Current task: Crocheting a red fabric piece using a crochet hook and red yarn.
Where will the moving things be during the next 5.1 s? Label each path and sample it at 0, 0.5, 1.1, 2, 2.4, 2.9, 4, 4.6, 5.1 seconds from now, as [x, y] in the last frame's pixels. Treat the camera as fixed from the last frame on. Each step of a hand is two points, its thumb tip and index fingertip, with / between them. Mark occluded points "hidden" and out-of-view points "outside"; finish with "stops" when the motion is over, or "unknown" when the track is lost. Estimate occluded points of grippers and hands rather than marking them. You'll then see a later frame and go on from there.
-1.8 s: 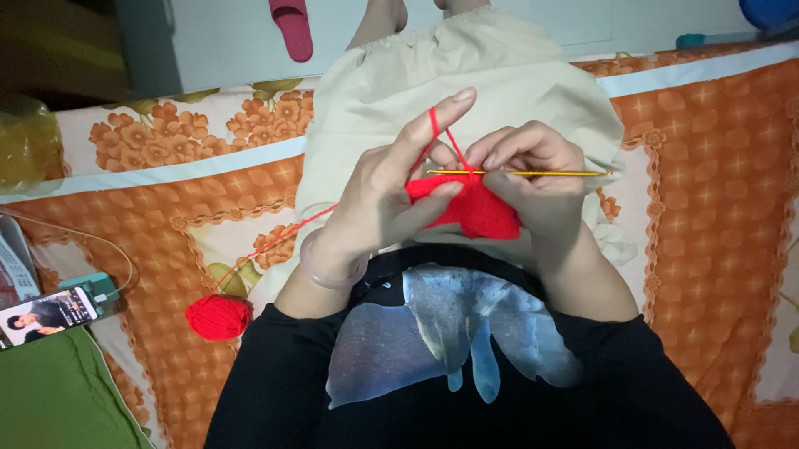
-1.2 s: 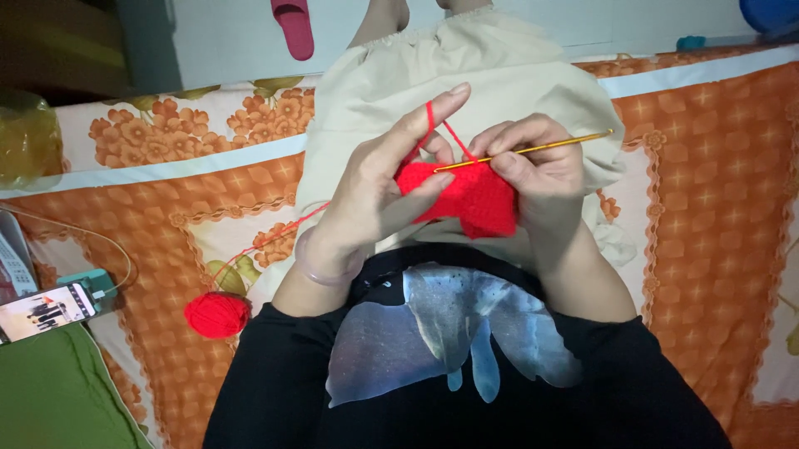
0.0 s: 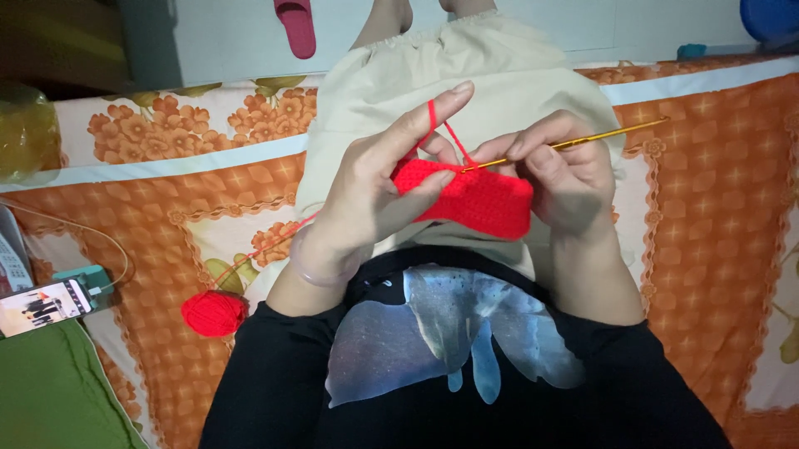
gold crochet hook: [564, 143] [558, 206] [541, 207] [571, 201] [565, 198] [556, 152] [541, 130] [549, 151] [580, 177]
red crocheted fabric piece: [468, 198] [471, 189] [468, 181] [467, 191] [464, 183] [477, 193] [485, 176] [475, 189] [470, 191]
left hand: [449, 170]/[464, 93] [435, 152]/[464, 99] [475, 155]/[421, 70] [472, 162]/[448, 65] [452, 148]/[444, 88] [467, 155]/[461, 91] [491, 142]/[469, 92] [482, 153]/[461, 85] [475, 167]/[467, 98]
right hand: [539, 149]/[518, 156] [508, 168]/[486, 179] [518, 177]/[501, 167] [546, 191]/[527, 177] [577, 196]/[516, 181] [540, 148]/[520, 146] [538, 129]/[520, 108] [528, 148]/[512, 140] [543, 168]/[523, 164]

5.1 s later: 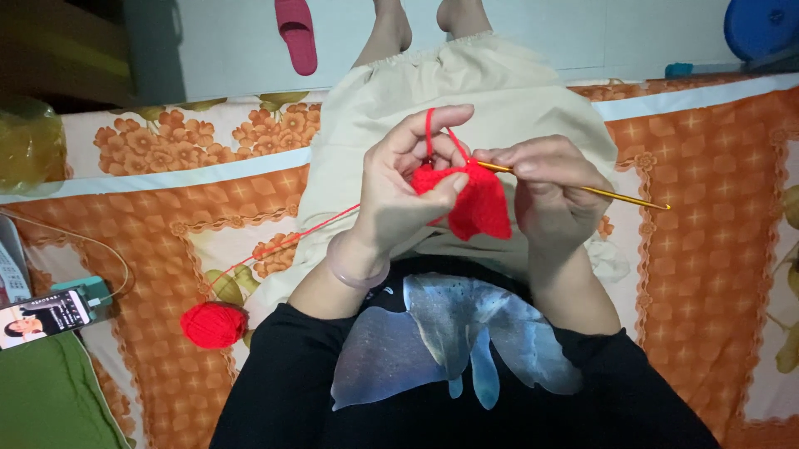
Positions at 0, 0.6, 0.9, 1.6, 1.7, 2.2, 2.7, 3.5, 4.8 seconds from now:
gold crochet hook: [572, 186] [578, 175] [558, 160] [557, 147] [559, 146] [575, 141] [569, 189] [558, 196] [558, 143]
red crocheted fabric piece: [467, 200] [453, 215] [470, 202] [478, 204] [477, 205] [473, 202] [469, 191] [465, 186] [472, 200]
left hand: [472, 177]/[464, 112] [460, 190]/[483, 133] [477, 179]/[481, 123] [467, 172]/[472, 122] [463, 172]/[470, 121] [459, 173]/[468, 125] [452, 165]/[464, 119] [448, 153]/[456, 105] [462, 174]/[470, 124]
right hand: [536, 178]/[518, 175] [550, 176]/[529, 183] [542, 162]/[521, 166] [545, 144]/[525, 154] [543, 142]/[523, 152] [549, 144]/[530, 156] [508, 173]/[492, 175] [516, 176]/[487, 176] [541, 137]/[520, 151]

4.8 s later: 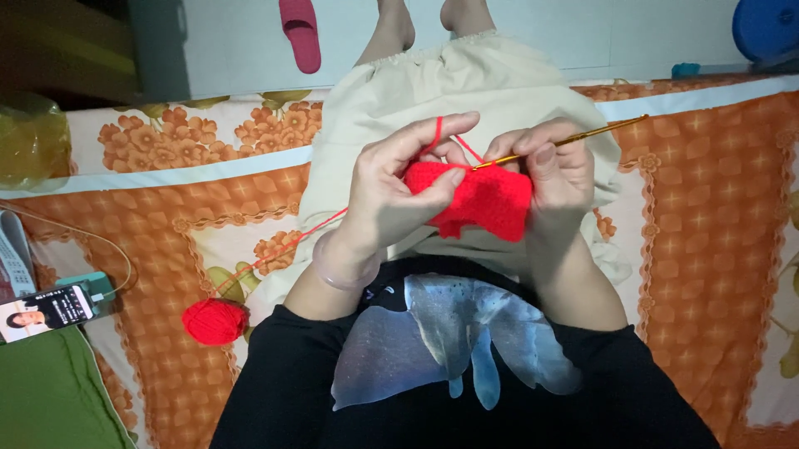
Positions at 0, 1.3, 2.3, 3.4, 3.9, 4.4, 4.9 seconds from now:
gold crochet hook: [561, 142] [579, 189] [575, 143] [582, 143] [602, 161] [557, 213] [550, 211]
red crocheted fabric piece: [473, 200] [473, 187] [491, 202] [479, 203] [480, 193] [478, 184] [486, 203]
left hand: [464, 173]/[471, 123] [460, 164]/[459, 106] [444, 181]/[458, 140] [467, 174]/[453, 72] [458, 167]/[452, 66] [460, 154]/[452, 80] [492, 154]/[438, 71]
right hand: [544, 137]/[522, 150] [529, 172]/[506, 172] [560, 142]/[542, 147] [550, 146]/[533, 152] [548, 156]/[522, 162] [512, 177]/[496, 181] [535, 199]/[524, 169]

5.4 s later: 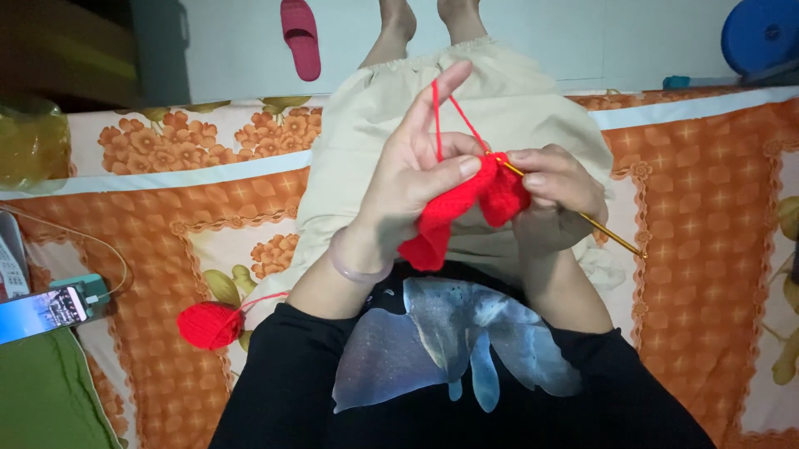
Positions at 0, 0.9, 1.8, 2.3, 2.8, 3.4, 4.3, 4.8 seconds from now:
gold crochet hook: [572, 208] [545, 158] [533, 144] [562, 178] [567, 203] [584, 181] [573, 185] [603, 199]
red crocheted fabric piece: [464, 201] [472, 198] [483, 203] [474, 187] [468, 194] [452, 211] [508, 210] [528, 211]
left hand: [478, 161]/[462, 69] [465, 157]/[449, 73] [477, 148]/[436, 76] [476, 171]/[439, 72] [473, 179]/[446, 82] [464, 195]/[480, 103] [517, 195]/[518, 112] [529, 173]/[538, 91]
right hand: [548, 194]/[529, 182] [529, 156]/[511, 150] [535, 139]/[515, 129] [530, 170]/[513, 162] [530, 185]/[509, 183] [545, 178]/[520, 183] [563, 180]/[543, 183] [556, 191]/[554, 182]

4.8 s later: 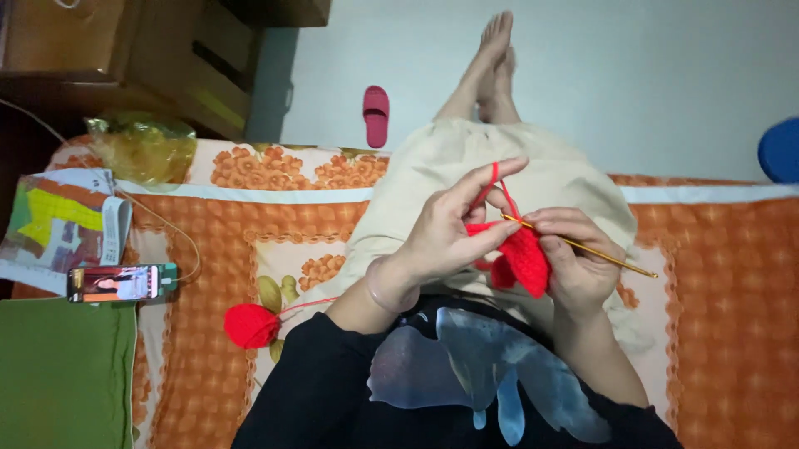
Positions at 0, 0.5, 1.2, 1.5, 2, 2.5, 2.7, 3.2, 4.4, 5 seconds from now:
gold crochet hook: [578, 246] [557, 164] [562, 157] [568, 150] [585, 169] [542, 206] [546, 201] [572, 198] [554, 184] [550, 172]
red crocheted fabric piece: [514, 256] [490, 207] [482, 210] [478, 207] [475, 199] [474, 181] [474, 198] [470, 186] [481, 202] [486, 192]
left hand: [514, 225]/[519, 162] [493, 173]/[477, 96] [477, 186]/[471, 102] [469, 180]/[466, 104] [461, 173]/[465, 103] [479, 163]/[438, 95] [486, 164]/[462, 99] [465, 164]/[462, 110] [490, 178]/[477, 133] [489, 167]/[480, 131]
right hand: [539, 237]/[538, 229] [518, 165]/[515, 158] [530, 158]/[524, 154] [532, 153]/[528, 151] [509, 165]/[509, 166] [495, 174]/[499, 172] [507, 180]/[508, 171] [526, 179]/[522, 180] [523, 169]/[516, 163] [532, 165]/[525, 158]

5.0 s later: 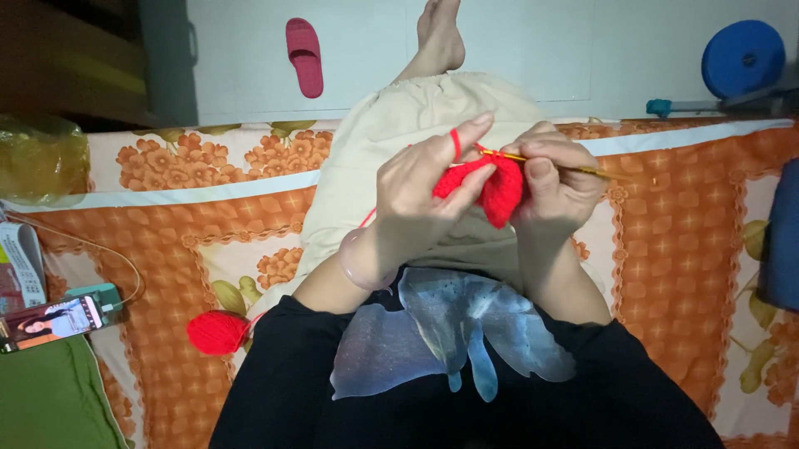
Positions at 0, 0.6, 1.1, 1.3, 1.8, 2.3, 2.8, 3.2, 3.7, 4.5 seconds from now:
gold crochet hook: [553, 165] [534, 132] [568, 171] [580, 182] [589, 165] [547, 157] [571, 154] [570, 149] [567, 141] [605, 151]
red crocheted fabric piece: [484, 186] [480, 168] [474, 182] [471, 186] [450, 207] [475, 177] [473, 187] [470, 194] [470, 192] [464, 188]
left hand: [488, 159]/[480, 120] [491, 139]/[480, 99] [484, 159]/[466, 100] [480, 167]/[470, 107] [469, 182]/[482, 124] [507, 166]/[506, 115] [481, 176]/[492, 142] [468, 177]/[484, 145] [470, 180]/[481, 144] [462, 167]/[477, 135]
right hand: [534, 158]/[526, 149] [526, 132]/[519, 107] [521, 161]/[519, 152] [524, 170]/[515, 162] [546, 163]/[531, 166] [526, 156]/[514, 151] [541, 155]/[527, 152] [549, 143]/[529, 147] [550, 143]/[534, 143] [542, 155]/[528, 158]

